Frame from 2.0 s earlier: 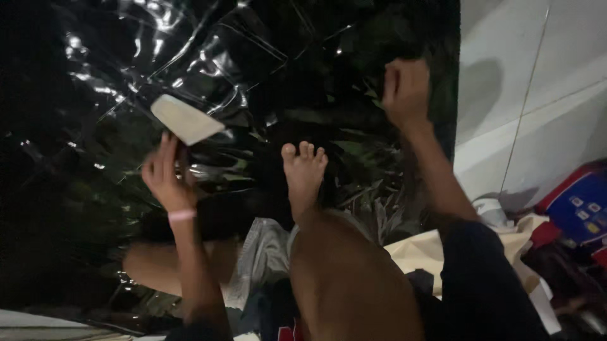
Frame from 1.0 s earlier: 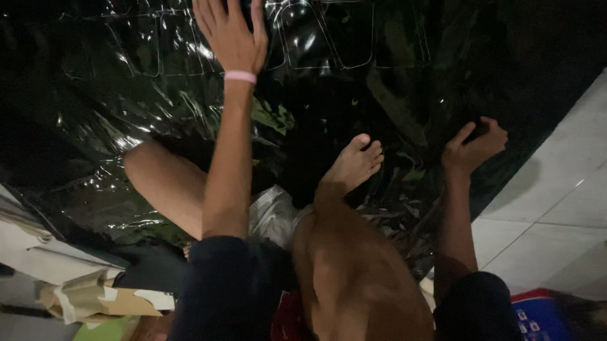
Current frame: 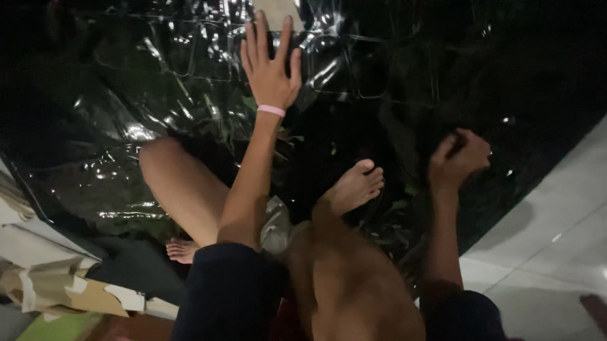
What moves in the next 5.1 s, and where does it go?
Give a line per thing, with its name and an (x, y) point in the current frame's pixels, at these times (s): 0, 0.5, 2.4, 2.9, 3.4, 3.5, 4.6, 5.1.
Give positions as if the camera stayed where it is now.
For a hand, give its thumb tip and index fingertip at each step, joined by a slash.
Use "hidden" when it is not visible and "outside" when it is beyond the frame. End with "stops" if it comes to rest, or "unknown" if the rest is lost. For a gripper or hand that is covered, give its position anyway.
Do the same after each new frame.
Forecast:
beige trapezoid pattern template: (277, 10) outside outside outside outside outside hidden hidden
beige three-pronged pattern template: hidden hidden hidden outside (37, 92) (37, 92) (26, 78) (8, 85)
thin dark marking pen: hidden hidden hidden outside (73, 15) (57, 32) hidden outside
right hand: (451, 137)/(461, 130) (370, 77)/(383, 61) outside outside (78, 30)/(71, 10) (62, 52)/(51, 33) (7, 118)/(1, 99) outside

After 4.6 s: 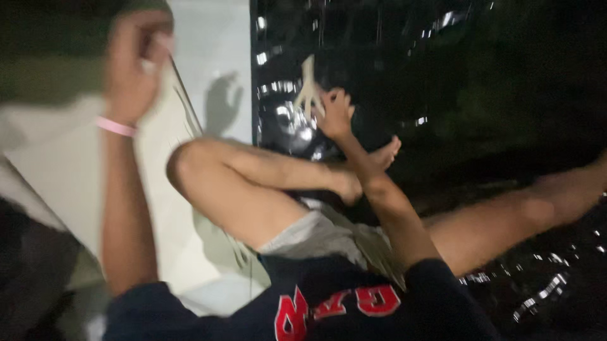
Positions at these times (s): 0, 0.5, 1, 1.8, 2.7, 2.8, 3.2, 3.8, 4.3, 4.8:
beige three-pronged pattern template: (309, 87) (288, 97) (281, 96) (279, 95) (278, 95) (278, 94) (278, 95) (279, 92) (281, 91) (279, 98)
thin dark marking pen: hidden (309, 102) (317, 98) (317, 100) (316, 100) (316, 100) (316, 100) (316, 93) (315, 87) (317, 95)
left hand: (173, 56)/(169, 39) (260, 98)/(254, 72) (271, 111)/(270, 73) (269, 114)/(267, 69) (267, 115)/(267, 71) (267, 114)/(268, 71) (267, 116)/(267, 72) (275, 96)/(274, 79) (262, 108)/(267, 86) (263, 117)/(266, 93)
right hand: (311, 114)/(319, 92) (292, 110)/(293, 96) (298, 120)/(291, 101) (304, 118)/(293, 102) (302, 117)/(292, 103) (303, 118)/(292, 103) (305, 119)/(292, 103) (302, 107)/(298, 88) (295, 120)/(288, 99) (293, 123)/(291, 104)

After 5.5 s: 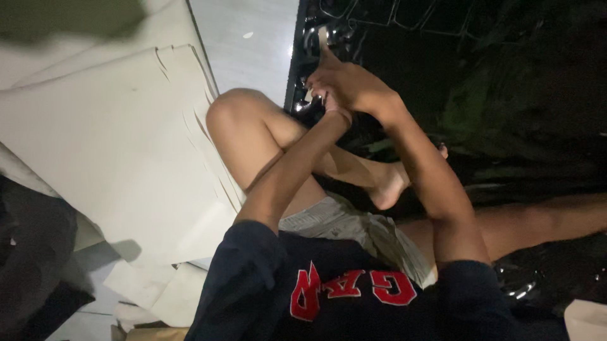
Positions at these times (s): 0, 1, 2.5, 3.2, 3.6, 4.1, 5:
thin dark marking pen: hidden (340, 22) hidden (337, 115) (338, 112) (339, 113) (343, 100)
left hand: (330, 80)/(324, 65) (328, 83)/(339, 73) (308, 88)/(328, 55) (306, 90)/(325, 86) stops
right hand: (322, 88)/(311, 81) (341, 23)/(337, 26) (335, 99)/(326, 94) (338, 116)/(338, 112) (338, 117)/(340, 112) (339, 116)/(338, 112) (347, 105)/(340, 95)

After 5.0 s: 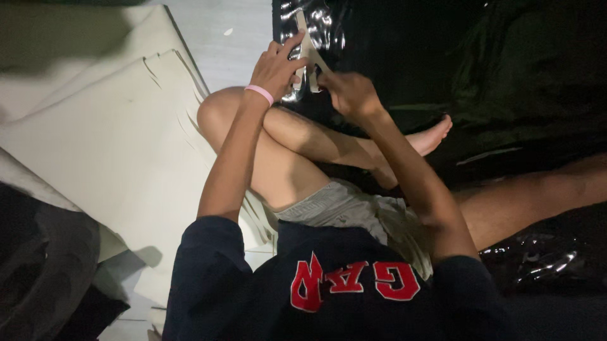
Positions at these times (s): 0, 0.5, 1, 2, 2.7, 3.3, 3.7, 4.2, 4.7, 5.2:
beige three-pronged pattern template: (308, 50) (307, 51) (280, 51) (341, 52) (341, 51) (341, 48) (337, 49) (336, 47) (338, 52) (341, 47)
thin dark marking pen: (324, 81) (344, 95) (395, 95) (394, 47) (397, 48) (393, 44) (390, 41) (386, 37) (387, 43) (363, 30)
left hand: (291, 80)/(305, 68) (285, 77)/(312, 65) (283, 73)/(278, 44) (342, 86)/(319, 34) (346, 82)/(320, 28) (358, 65)/(349, 45) (349, 66)/(344, 44) (340, 82)/(325, 42) (341, 85)/(328, 45) (359, 62)/(359, 35)
right hand: (330, 85)/(320, 77) (348, 95)/(343, 92) (403, 97)/(392, 94) (356, 91)/(358, 40) (353, 91)/(360, 38) (391, 13)/outside outside (347, 81)/(354, 26) (350, 83)/(358, 31) (344, 71)/(333, 69)

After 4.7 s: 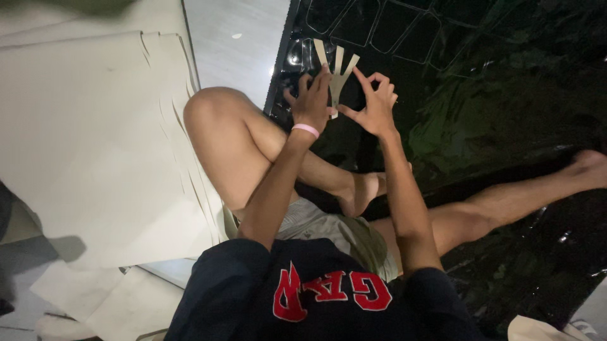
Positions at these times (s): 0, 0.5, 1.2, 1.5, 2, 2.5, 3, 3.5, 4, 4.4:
thin dark marking pen: (378, 88) (363, 72) (338, 47) (326, 35) (340, 39) (337, 43) (350, 45) (360, 52) (371, 55) (365, 70)
left hand: (332, 113)/(329, 75) (350, 98)/(354, 75) (343, 110)/(357, 83) (346, 91)/(346, 75) (331, 110)/(327, 78) (333, 111)/(324, 76) (331, 112)/(329, 76) (328, 111)/(335, 66) (332, 108)/(346, 69) (333, 113)/(349, 70)
right hand: (340, 113)/(357, 72) (341, 101)/(331, 97) (340, 80)/(331, 76) (334, 36)/(325, 33) (342, 40)/(338, 36) (343, 54)/(334, 45) (353, 45)/(349, 42) (363, 64)/(355, 57) (373, 57)/(370, 54) (368, 87)/(363, 77)

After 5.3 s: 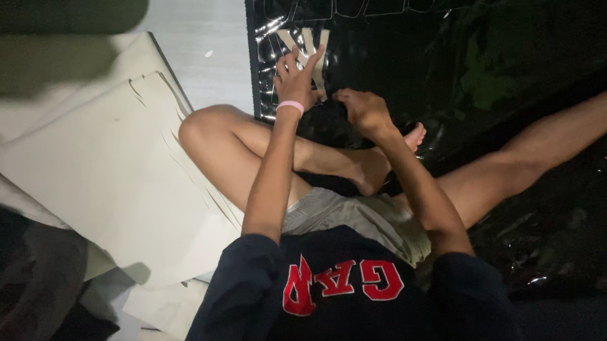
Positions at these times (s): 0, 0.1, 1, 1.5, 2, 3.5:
beige three-pronged pattern template: (316, 69) (315, 69) (257, 71) (372, 86) (341, 67) (345, 64)
thin dark marking pen: (340, 97) (342, 89) (403, 93) (391, 85) (381, 78) hidden
left hand: (321, 98)/(321, 48) (320, 98)/(321, 47) (268, 60)/(257, 58) (362, 71)/(353, 65) (332, 92)/(330, 59) (357, 86)/(361, 63)
right hand: (347, 101)/(336, 94) (346, 95)/(339, 89) (410, 97)/(400, 95) (363, 122)/(377, 95) (351, 100)/(356, 72) (373, 49)/(370, 38)

